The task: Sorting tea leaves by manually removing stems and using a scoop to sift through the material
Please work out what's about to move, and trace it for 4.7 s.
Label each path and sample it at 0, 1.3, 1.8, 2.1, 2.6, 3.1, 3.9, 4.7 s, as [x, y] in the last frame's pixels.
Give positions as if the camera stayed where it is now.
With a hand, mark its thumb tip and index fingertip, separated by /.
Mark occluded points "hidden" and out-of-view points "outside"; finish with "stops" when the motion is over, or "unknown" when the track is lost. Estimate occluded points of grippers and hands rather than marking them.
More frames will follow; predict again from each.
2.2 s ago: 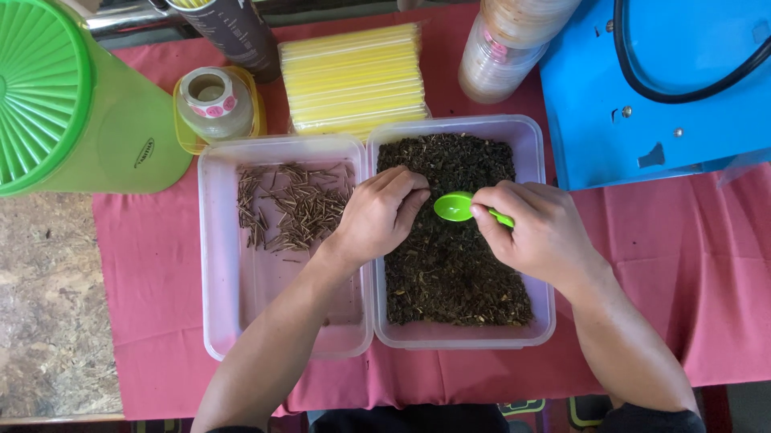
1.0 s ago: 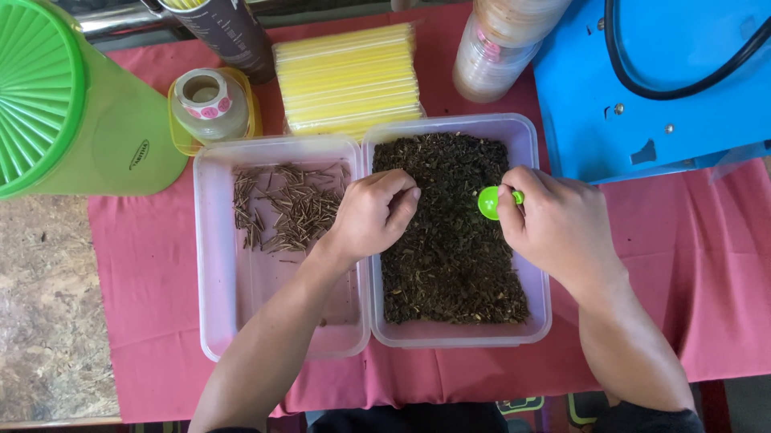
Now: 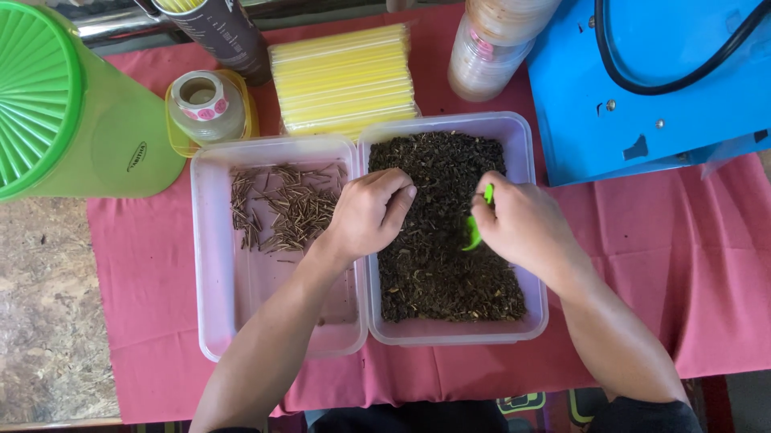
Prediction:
green plastic scoop: [476, 227] [493, 227] [480, 192] [489, 190] [495, 216] [467, 227] [470, 228] [459, 225]
right hand: [478, 196]/[486, 205] [501, 201]/[508, 211] [493, 178]/[494, 184] [505, 181]/[507, 184] [510, 191]/[522, 203] [472, 201]/[480, 211] [481, 205]/[491, 216] [467, 198]/[472, 214]

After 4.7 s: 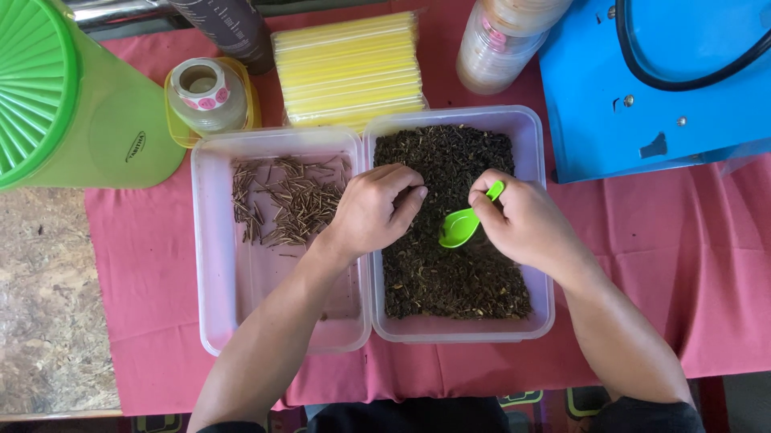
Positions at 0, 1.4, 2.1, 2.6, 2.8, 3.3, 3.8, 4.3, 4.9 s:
green plastic scoop: [466, 221] [474, 195] [470, 204] [465, 205] [468, 201] [472, 199] [462, 206] [465, 202] [480, 182]
left hand: [420, 189]/[422, 189] [428, 198]/[409, 218] [436, 208]/[420, 214] [429, 209]/[420, 210] [429, 210]/[419, 212] [432, 204]/[420, 208] [437, 212]/[424, 206] [430, 206]/[422, 206] [428, 197]/[430, 194]
right hand: [476, 194]/[480, 211] [495, 172]/[488, 184] [488, 184]/[480, 193] [480, 187]/[472, 193] [484, 185]/[476, 191] [489, 177]/[483, 187] [477, 193]/[470, 198] [483, 188]/[475, 194] [505, 160]/[497, 170]

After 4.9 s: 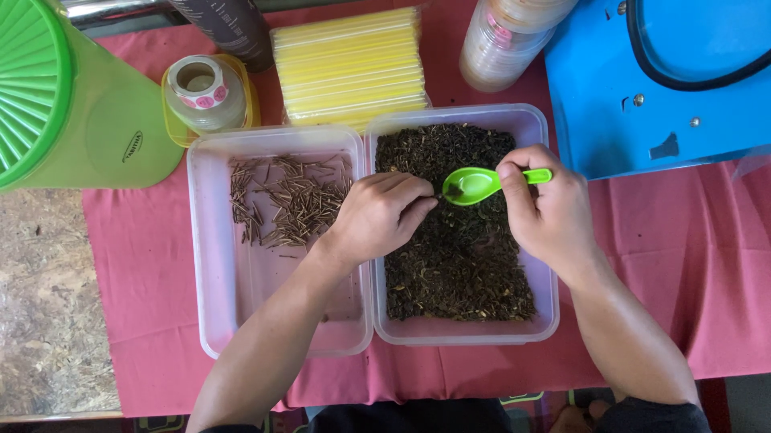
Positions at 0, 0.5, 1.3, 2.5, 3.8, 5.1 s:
green plastic scoop: [484, 183] [483, 190] [478, 193] [478, 195] [478, 202] [488, 209]
left hand: [431, 197]/[433, 195] [437, 203]/[440, 203] [441, 208]/[442, 209] [431, 191]/[424, 201] [328, 191]/[330, 190] [420, 183]/[421, 188]
right hand: [509, 160]/[502, 170] [506, 164]/[498, 179] [497, 169]/[488, 183] [499, 178]/[492, 188] [501, 182]/[493, 194] [494, 187]/[506, 199]

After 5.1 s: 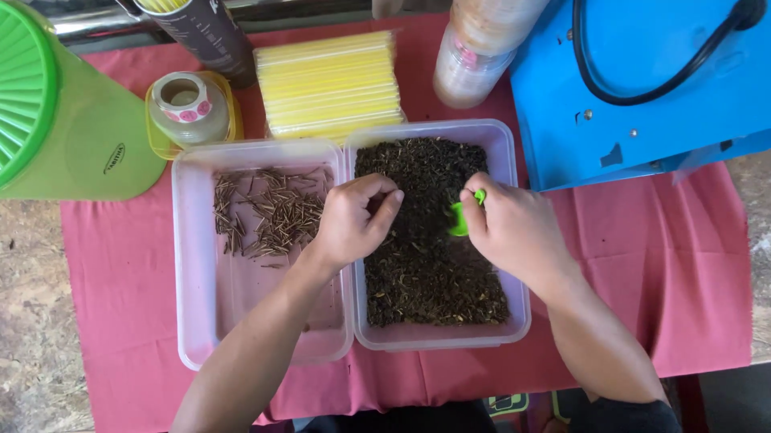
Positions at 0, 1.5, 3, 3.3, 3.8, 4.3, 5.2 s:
green plastic scoop: [461, 216] [476, 232] [454, 222] [426, 183] [428, 195] [448, 179] [435, 189]
left hand: [397, 192]/[398, 197] [386, 181]/[394, 189] [371, 171]/[385, 180] [375, 172]/[387, 180] [377, 175]/[389, 180] stops
right hand: [466, 196]/[478, 207] [482, 205]/[495, 220] [465, 215]/[455, 214] [440, 214]/[425, 196] [441, 223]/[428, 207] [455, 203]/[449, 186] [453, 178]/[441, 185]

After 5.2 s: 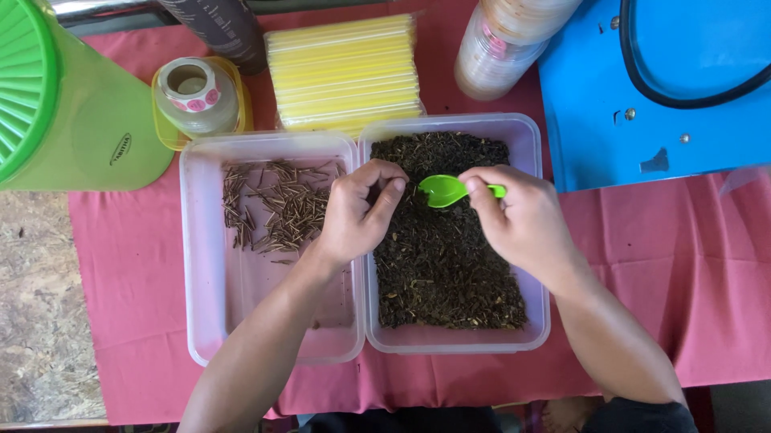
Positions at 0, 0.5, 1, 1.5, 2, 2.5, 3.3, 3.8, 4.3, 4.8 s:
green plastic scoop: [454, 190] [469, 186] [468, 192] [502, 172] [479, 183] [463, 183] [458, 203] [494, 165] [460, 209] [447, 214]
left hand: [398, 176]/[407, 179] [417, 199]/[417, 189] [424, 212]/[430, 205] [417, 198]/[421, 198] [407, 185]/[407, 201] [395, 183]/[401, 200] [411, 184]/[411, 190] [414, 192]/[404, 203] [412, 187]/[404, 203] [411, 183]/[411, 189]
right hand: [475, 179]/[461, 186] [497, 169]/[484, 177] [498, 175]/[483, 182] [518, 168]/[516, 170] [501, 182]/[490, 185] [476, 186]/[464, 177] [473, 197]/[463, 202] [508, 170]/[500, 161] [483, 200]/[476, 204] [468, 201]/[460, 214]

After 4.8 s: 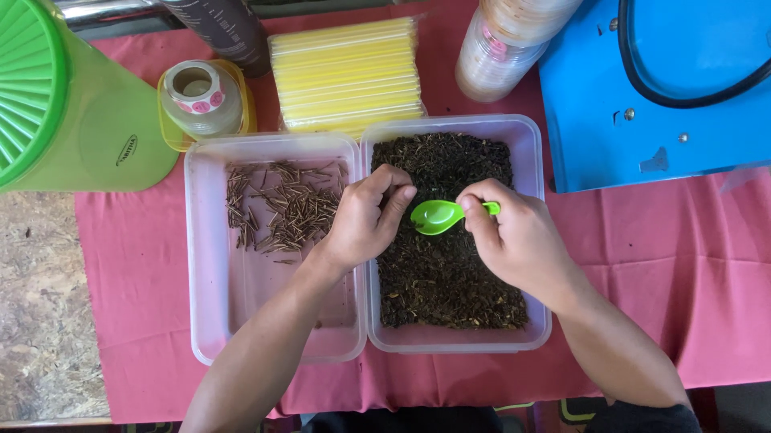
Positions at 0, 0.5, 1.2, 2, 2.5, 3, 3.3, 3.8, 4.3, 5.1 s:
green plastic scoop: [448, 214] [473, 195] [465, 201] [470, 195] [473, 194] [472, 201] [462, 205] [455, 173] [462, 179] [479, 174]
small brown tea stem: [419, 224] [434, 206] hidden hidden [430, 195] [358, 205] hidden hidden hidden hidden
left hand: [412, 183]/[413, 189] [418, 191]/[412, 205] [429, 200]/[408, 218] [419, 198]/[414, 213] [423, 202]/[426, 207] [353, 216]/[350, 222] [311, 227]/[296, 242] [397, 185]/[399, 196] stops
right hand: [468, 201]/[461, 214] [506, 176]/[494, 186] [496, 186]/[485, 195] [496, 183]/[486, 189] [495, 186]/[487, 194] [493, 194]/[484, 199] [481, 199]/[471, 201] [472, 185]/[462, 177] [480, 184]/[469, 178] [489, 180]/[486, 173]

